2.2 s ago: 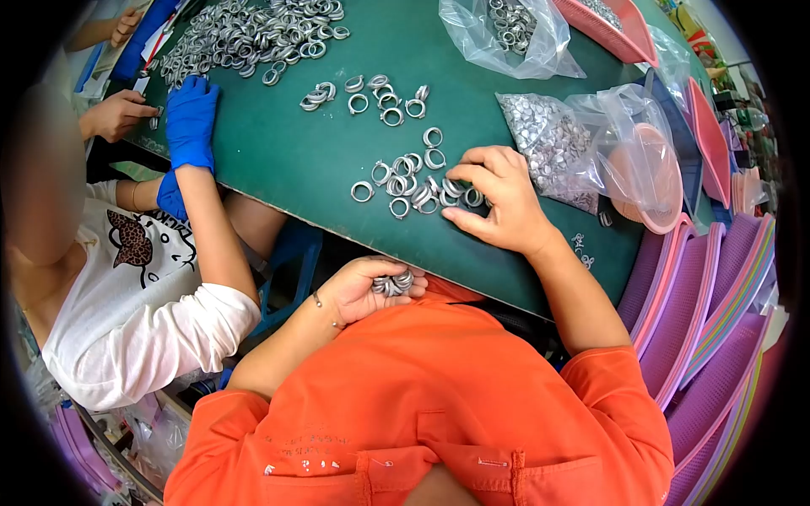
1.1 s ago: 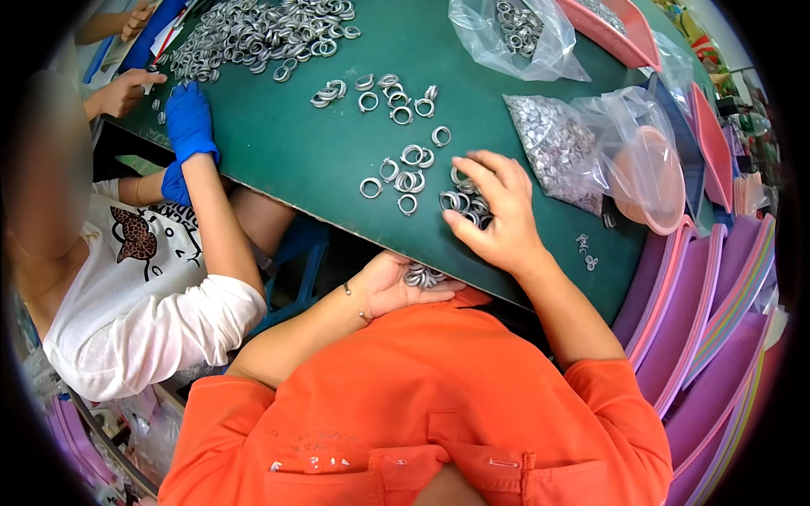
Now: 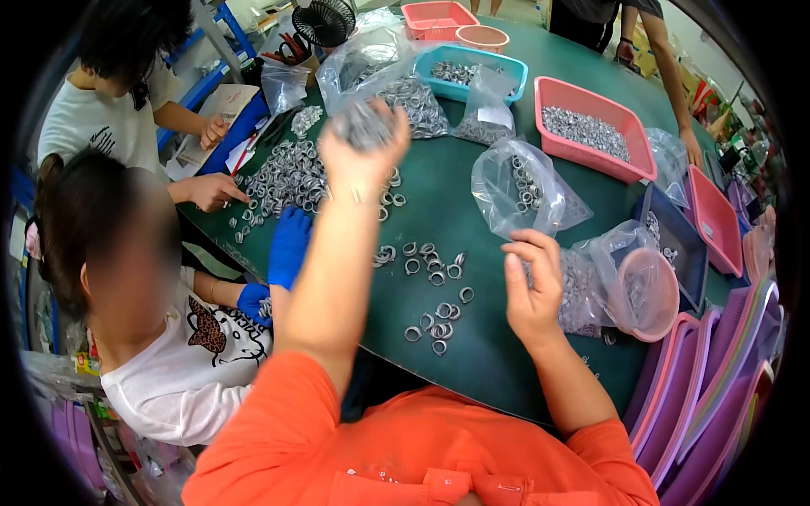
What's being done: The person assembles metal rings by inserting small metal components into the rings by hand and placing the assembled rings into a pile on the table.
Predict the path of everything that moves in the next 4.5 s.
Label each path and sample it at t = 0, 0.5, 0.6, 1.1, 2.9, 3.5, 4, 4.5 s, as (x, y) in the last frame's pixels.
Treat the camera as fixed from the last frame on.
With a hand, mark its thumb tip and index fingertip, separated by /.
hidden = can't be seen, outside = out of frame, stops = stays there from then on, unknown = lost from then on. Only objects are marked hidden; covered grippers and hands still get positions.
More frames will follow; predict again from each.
handful of metal rings: (435, 326) (435, 326) (435, 326) (435, 326) (434, 397) (439, 393) (429, 392) (440, 398)
left hand: (342, 118)/(350, 107) (348, 59)/(356, 53) (358, 87)/(366, 78) (413, 332)/(419, 327) (449, 324)/(472, 320) (441, 363)/(466, 374) (439, 288)/(471, 277) (445, 327)/(472, 319)
right hand: (509, 259)/(509, 250) (464, 301)/(458, 273) (461, 300)/(456, 271) (457, 289)/(454, 276) (431, 277)/(432, 260) (406, 290)/(404, 266) (394, 271)/(389, 256) (442, 381)/(426, 356)

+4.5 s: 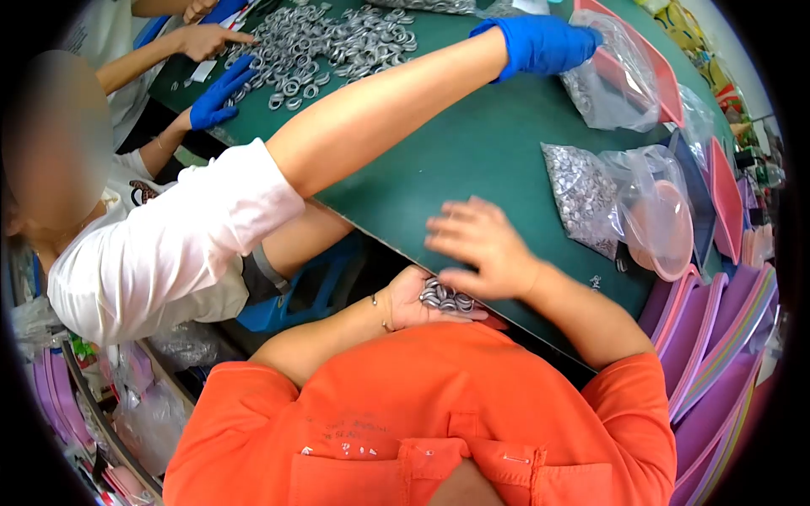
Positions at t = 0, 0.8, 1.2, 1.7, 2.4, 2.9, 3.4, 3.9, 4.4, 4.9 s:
handful of metal rings: (447, 296) (466, 165) outside hidden hidden hidden hidden hidden hidden hidden
pile of metal rings: hidden hidden hidden (393, 21) (435, 87) (442, 117) stops
silver metal ring: hidden hidden hidden hidden hidden hidden (517, 138) (539, 160) (528, 180) (469, 223)
silver metal ring: hidden hidden hidden hidden hidden hidden hidden (515, 164) (489, 186) (469, 225)
left hand: (461, 207)/(494, 202) (457, 141)/(483, 141) outside outside (433, 72)/(432, 49) (442, 59)/(442, 53) (482, 122)/(489, 114) (501, 156)/(508, 153) (492, 181)/(499, 178) (485, 198)/(493, 200)
right hand: (450, 274)/(435, 240) (469, 179)/(478, 158) (562, 121)/(558, 113) (487, 69)/(486, 64) (442, 68)/(443, 47) (540, 134)/(540, 129) (516, 138)/(513, 132) (535, 155)/(530, 142) (527, 179)/(519, 163) (521, 152)/(516, 143)

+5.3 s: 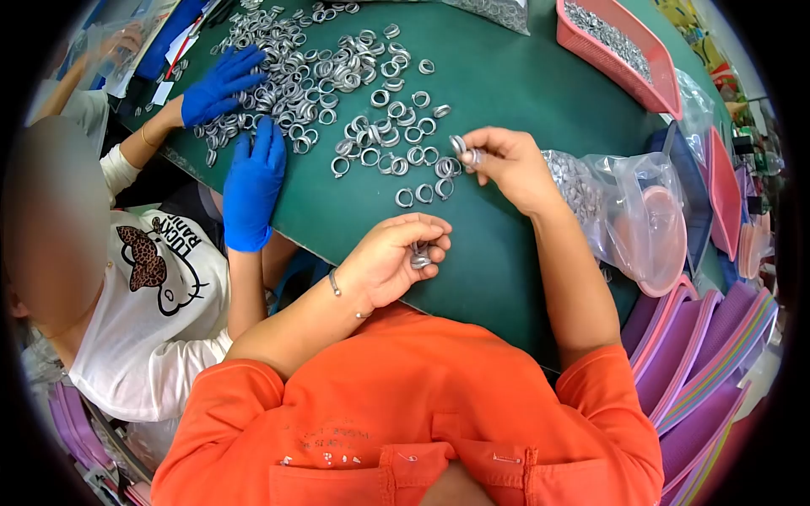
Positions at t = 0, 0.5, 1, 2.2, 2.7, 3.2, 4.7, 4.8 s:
handful of metal rings: (419, 256) (431, 256) hidden (394, 40) hidden hidden hidden hidden
handful of metal rings: hidden hidden hidden hidden hidden (480, 120) (396, 189) (398, 189)
left hand: (436, 229)/(446, 229) (434, 226)/(456, 237) (445, 156)/(440, 146) (378, 6)/(396, 7) outside (478, 117)/(480, 114) (435, 192)/(426, 194) (417, 159)/(411, 154)
right hand: (465, 158)/(458, 153) (489, 176)/(474, 163) (490, 163)/(484, 158) (453, 113)/(445, 103) (512, 139)/(512, 132) (506, 138)/(504, 128) (450, 159)/(445, 151) (436, 152)/(434, 142)

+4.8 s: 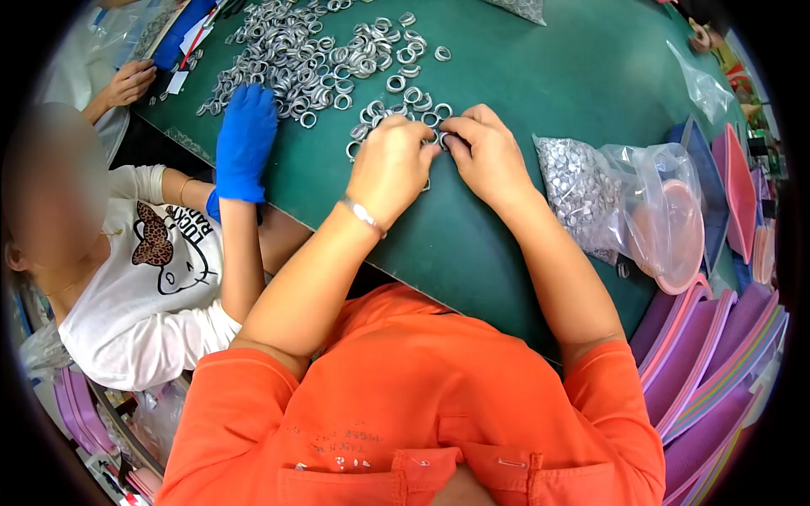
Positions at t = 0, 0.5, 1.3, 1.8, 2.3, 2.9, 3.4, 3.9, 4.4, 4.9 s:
handful of metal rings: (413, 172) (424, 171) (425, 230) (403, 153) (408, 180) (420, 197) (402, 110) (449, 153) (480, 191) (461, 148)
silver metal ring: (445, 140) (493, 156) hidden hidden hidden hidden hidden hidden hidden hidden
silver metal ring: hidden hidden (441, 140) (453, 147) (464, 157) (447, 181) hidden hidden hidden hidden
silver metal ring: hidden hidden hidden hidden hidden (441, 105) (467, 126) (515, 218) (628, 272) hidden
left hand: (432, 143)/(426, 138) (464, 175)/(466, 168) (422, 183)/(448, 204) (421, 153)/(413, 143) (444, 194)/(443, 176) (420, 174)/(442, 165) (434, 117)/(428, 112) (474, 162)/(476, 163) (507, 209)/(508, 200) (455, 106)/(483, 111)
right hand: (452, 137)/(449, 127) (495, 153)/(484, 149) (459, 199)/(452, 189) (452, 158)/(457, 155) (469, 175)/(477, 134) (459, 180)/(458, 161) (471, 123)/(468, 115) (514, 215)/(513, 209) (636, 281)/(640, 266) (634, 275)/(641, 268)

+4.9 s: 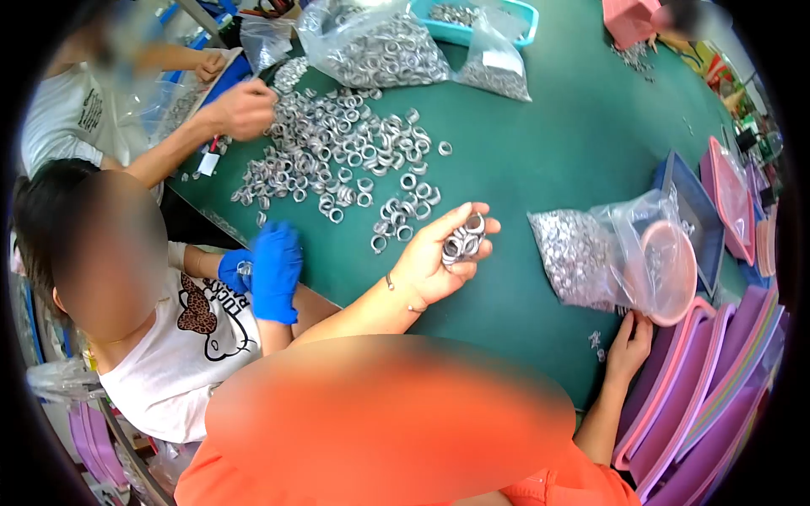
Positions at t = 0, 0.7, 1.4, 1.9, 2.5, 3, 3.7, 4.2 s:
pile of metal rings: (405, 209) (405, 209) (407, 217) (422, 194) (415, 213) stops
left hand: (456, 206)/(479, 206) outside (404, 289)/(396, 273) (403, 293)/(389, 262) (404, 272)/(385, 238) (401, 268)/(386, 241) stops
right hand: (632, 316)/(639, 308) (573, 307)/(572, 299) (405, 199)/(393, 166) (400, 201)/(390, 168) (403, 132)/(405, 105) (365, 137)/(356, 113) (326, 112)/(327, 111) (274, 101)/(273, 106)

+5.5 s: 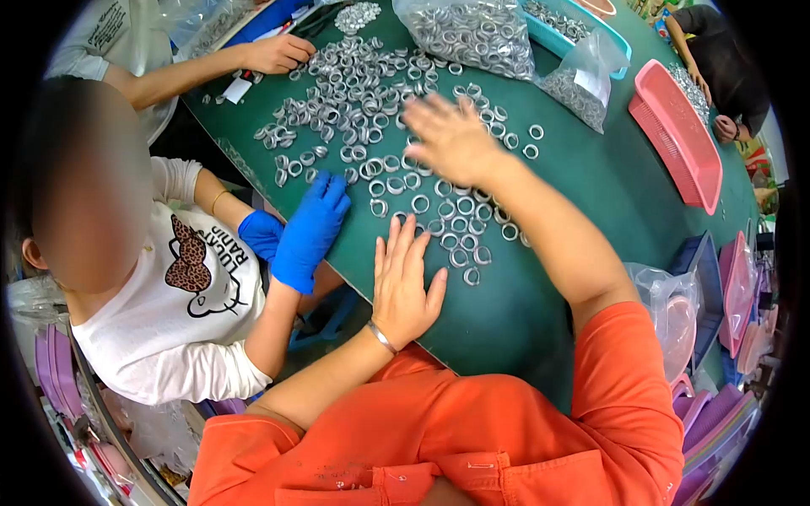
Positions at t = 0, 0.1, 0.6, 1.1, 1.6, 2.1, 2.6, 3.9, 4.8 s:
silver metal ring: hidden (528, 239) (531, 240) (545, 271) (553, 300) (548, 326) (515, 342) (503, 344) hidden
silver metal ring: hidden hidden hidden hidden (522, 295) (513, 313) (499, 331) (484, 334) hidden
left hand: (439, 271)/(424, 232) (442, 272)/(429, 234) (476, 252)/(479, 244) (509, 249)/(516, 240) (509, 282)/(523, 279) (504, 299)/(517, 299) (497, 332)/(498, 321) (482, 328)/(482, 333) (454, 275)/(454, 261)
right hand: (410, 152)/(407, 111) (444, 141)/(446, 104) (532, 244)/(538, 235) (537, 280)/(546, 267) (551, 311)/(559, 270) (549, 312)/(550, 300) (516, 332)/(515, 329) (504, 335)/(495, 330) (610, 51)/(605, 49)

